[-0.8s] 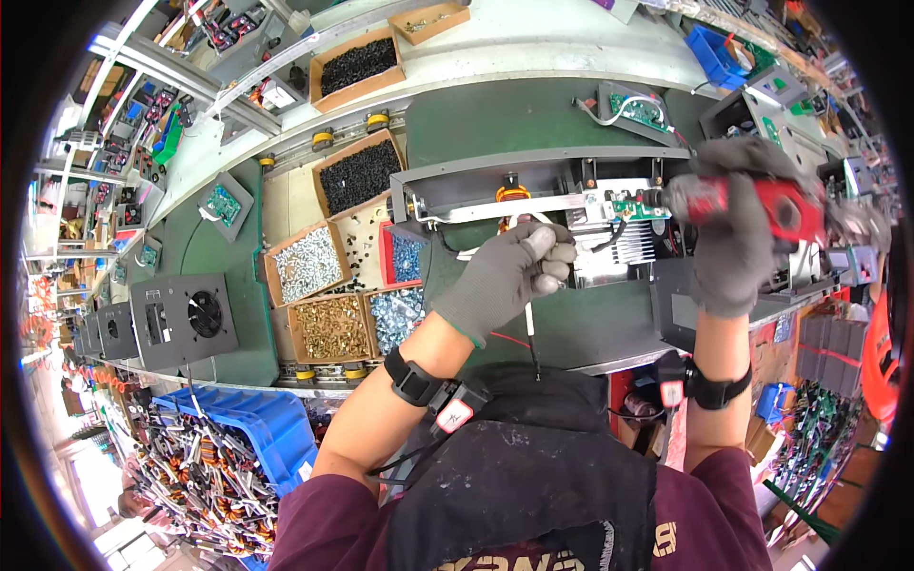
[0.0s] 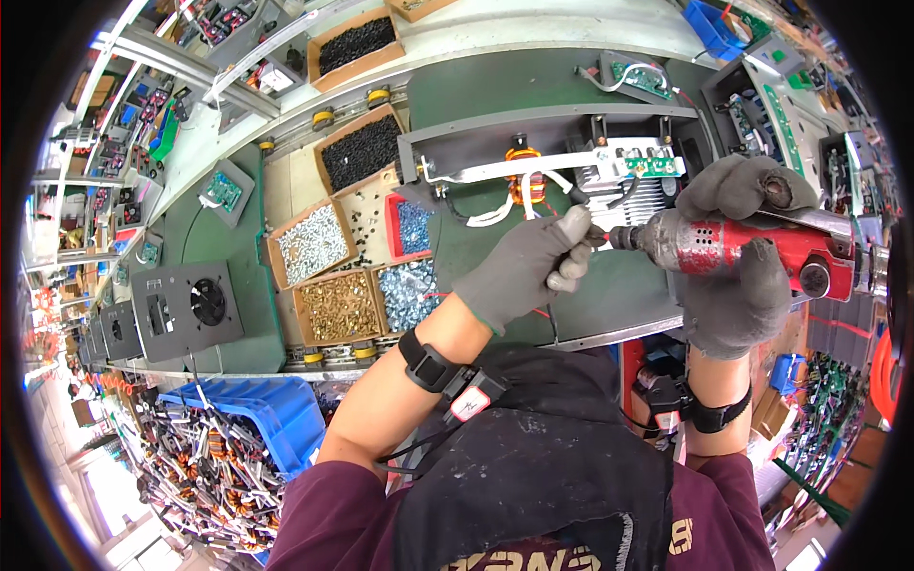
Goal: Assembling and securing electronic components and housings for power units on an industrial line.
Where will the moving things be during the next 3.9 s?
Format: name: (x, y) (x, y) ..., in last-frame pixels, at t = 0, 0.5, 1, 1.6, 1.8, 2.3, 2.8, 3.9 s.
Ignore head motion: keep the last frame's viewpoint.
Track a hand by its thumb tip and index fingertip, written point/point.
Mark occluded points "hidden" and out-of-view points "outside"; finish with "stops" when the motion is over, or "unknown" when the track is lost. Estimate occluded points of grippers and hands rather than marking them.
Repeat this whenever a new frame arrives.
red pneumatic screwdriver: (743, 246) (761, 285) (777, 285) (780, 205) (769, 167) (747, 142) (745, 143) (766, 156)
thick black cable: (554, 325) (554, 325) (630, 293) (662, 210) (654, 185) (655, 194) (655, 193) (643, 205)
small brass screw: (598, 236) (627, 280) hidden hidden hidden hidden hidden hidden
left hand: (575, 206)/(595, 243) (551, 293)/(569, 274) (600, 277)/(621, 267) (635, 212)/(642, 199) (636, 200)/(639, 185) (630, 224)/(641, 202) (631, 220)/(640, 198) (383, 280)/(383, 265)
right hand: (758, 259)/(761, 174) (805, 297)/(805, 230) (801, 269)/(793, 243) (775, 191)/(780, 164) (760, 151)/(772, 125) (705, 131)/(721, 104) (716, 124)/(726, 104) (754, 136)/(755, 121)

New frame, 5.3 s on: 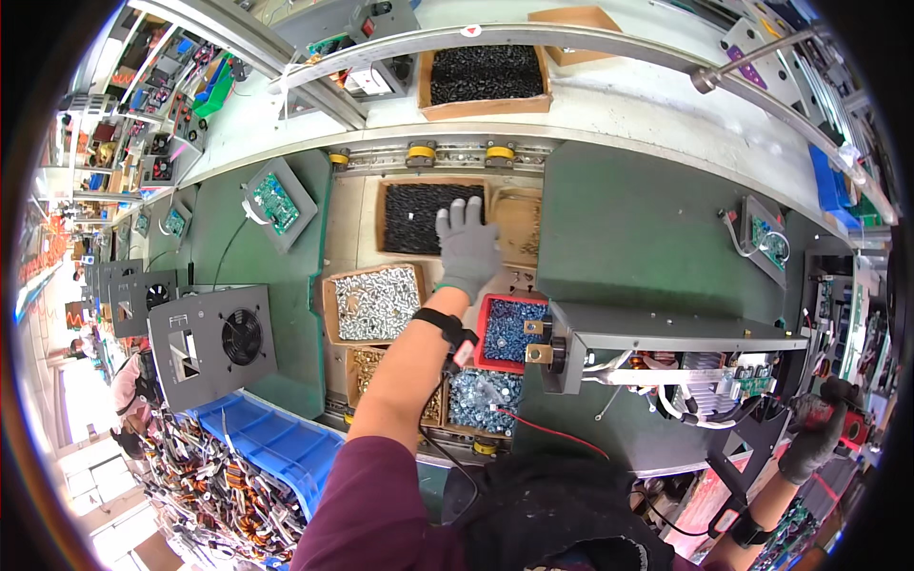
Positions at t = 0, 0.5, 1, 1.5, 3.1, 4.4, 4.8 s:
red pneumatic screwdriver: (831, 420) (833, 418) (853, 441) (806, 523) outside (725, 438) (717, 438)
thin red wire: (557, 433) (557, 433) (557, 433) (557, 433) (557, 433) (617, 388) (617, 386)
left hand: (497, 245)/(496, 235) (493, 247)/(489, 241) (506, 231)/(502, 225) (478, 277)/(480, 267) (622, 472)/(639, 457) (605, 379)/(607, 380) (605, 382)/(605, 384)
right hand: (838, 411)/(844, 387) (839, 408)/(845, 385) (863, 443)/(877, 413) unknown

